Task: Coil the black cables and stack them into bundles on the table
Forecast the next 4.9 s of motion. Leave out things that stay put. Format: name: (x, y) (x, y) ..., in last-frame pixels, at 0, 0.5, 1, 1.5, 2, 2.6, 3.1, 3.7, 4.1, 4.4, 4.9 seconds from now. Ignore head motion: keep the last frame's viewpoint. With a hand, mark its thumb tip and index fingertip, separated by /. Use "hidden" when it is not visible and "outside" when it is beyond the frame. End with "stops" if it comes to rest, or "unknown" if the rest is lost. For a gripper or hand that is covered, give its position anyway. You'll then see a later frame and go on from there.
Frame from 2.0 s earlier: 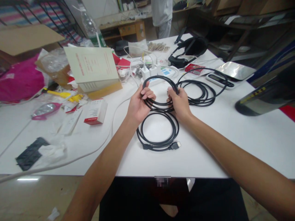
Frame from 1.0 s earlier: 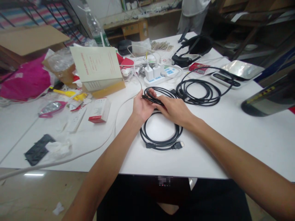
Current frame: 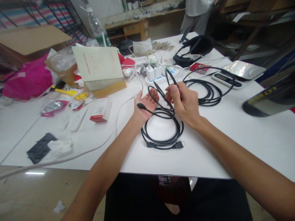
coiled black HDMI cable: (162, 128) (162, 128) (162, 128) (162, 128) (162, 128) (162, 128) (162, 128) (162, 128) (164, 122) (165, 114) (163, 113)
coiled black HDMI cable: (165, 95) (160, 104) (160, 104) (165, 87) (150, 115) (153, 120) (156, 128) (160, 125) (160, 123) (162, 114) (162, 111)
left hand: (143, 91)/(151, 90) (142, 90)/(149, 91) (144, 85)/(150, 87) (155, 92)/(154, 91) (150, 83)/(155, 91) (157, 90)/(157, 97) (159, 93)/(160, 97) (166, 107)/(165, 101) (165, 99)/(162, 100) (161, 95)/(159, 94) (159, 104)/(161, 95)
right hand: (173, 87)/(166, 94) (154, 110)/(154, 109) (150, 117)/(153, 112) (157, 103)/(160, 105) (142, 140)/(151, 135) (145, 133)/(161, 133) (144, 161)/(155, 139) (153, 148)/(163, 135) (156, 144)/(162, 136) (155, 132)/(161, 126) (164, 106)/(167, 96)

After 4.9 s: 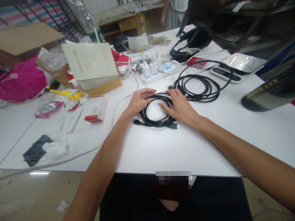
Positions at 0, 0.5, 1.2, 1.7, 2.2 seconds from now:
coiled black HDMI cable: (159, 111) (160, 117) (160, 118) (161, 129) (161, 129)
coiled black HDMI cable: (158, 109) (159, 115) (160, 115) (161, 127) (161, 127)
left hand: (155, 101)/(156, 92) (159, 102)/(159, 94) (156, 105)/(160, 97) (162, 101)/(161, 100) (161, 97)/(160, 99)
right hand: (160, 104)/(164, 93) (165, 105)/(162, 99) (169, 105)/(161, 99) (174, 90)/(177, 80) (175, 95)/(183, 88)

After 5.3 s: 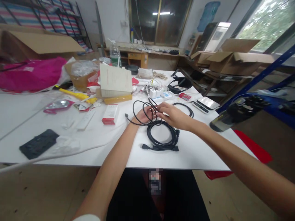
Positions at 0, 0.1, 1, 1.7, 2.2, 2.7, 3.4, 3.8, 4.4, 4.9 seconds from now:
coiled black HDMI cable: (145, 112) (144, 112) (168, 96) (172, 107) (171, 106) (173, 108) (172, 109) (169, 108) (170, 108) (174, 105)
left hand: (155, 108)/(158, 106) (154, 108)/(158, 105) (157, 104)/(160, 106) (157, 103)/(161, 106) (159, 105)/(163, 105) (166, 110)/(167, 109) (168, 117)/(165, 120) (166, 106)/(161, 115) (168, 111)/(165, 115) (167, 127)/(169, 120)
right hand: (158, 115)/(159, 117) (156, 118)/(153, 117) (174, 87)/(172, 95) (163, 118)/(166, 118) (163, 120)/(166, 121) (163, 121)/(165, 121) (164, 123)/(165, 121) (163, 121)/(164, 120) (162, 119)/(163, 115) (170, 111)/(171, 115)

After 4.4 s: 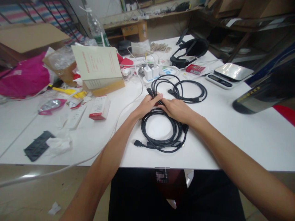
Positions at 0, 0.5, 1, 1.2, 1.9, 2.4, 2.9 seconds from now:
coiled black HDMI cable: (162, 130) (162, 130) (161, 118) (160, 117) (161, 111) (160, 114) (160, 115)
coiled black HDMI cable: (162, 127) (162, 127) (160, 115) (159, 115) (160, 109) (159, 112) (160, 113)
coiled black HDMI cable: (167, 91) (172, 85) (154, 108) (154, 107) (158, 104) (158, 108) (159, 111)
left hand: (165, 95)/(162, 101) (165, 117)/(168, 107) (156, 102)/(154, 97) (156, 102)/(155, 97) (151, 92)/(151, 90) (152, 88)/(154, 91) (157, 102)/(157, 95)
right hand: (159, 107)/(161, 101) (168, 95)/(171, 99) (149, 131)/(161, 123) (150, 139)/(159, 124) (150, 125)/(159, 119) (149, 128)/(159, 123) (154, 108)/(158, 108)

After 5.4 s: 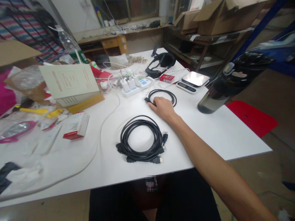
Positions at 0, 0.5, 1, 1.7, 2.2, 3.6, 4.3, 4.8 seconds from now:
thin coiled black cable: (162, 98) (162, 98) (159, 100) (163, 89) (148, 104) (142, 96) (143, 98) (142, 99)
right hand: (149, 103)/(154, 104) (148, 102)/(155, 103) (147, 108)/(151, 107) (152, 92)/(157, 98) (138, 108)/(144, 109) unknown

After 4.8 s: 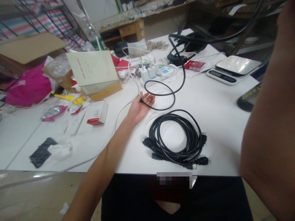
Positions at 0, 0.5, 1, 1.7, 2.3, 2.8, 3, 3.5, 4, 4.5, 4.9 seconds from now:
thin coiled black cable: (165, 88) (159, 94) (154, 97) (144, 94) (140, 95) (144, 95) (148, 97) (147, 100) (127, 91) (125, 94) (124, 89)
left hand: (142, 92)/(147, 93) (141, 92)/(147, 91) (139, 89)/(144, 88) (122, 88)/(129, 97) (118, 90)/(126, 100) (125, 87)/(131, 95) (125, 85)/(135, 94) (125, 86)/(131, 98) (111, 90)/(119, 102) (111, 92)/(119, 103) (107, 91)/(119, 101)

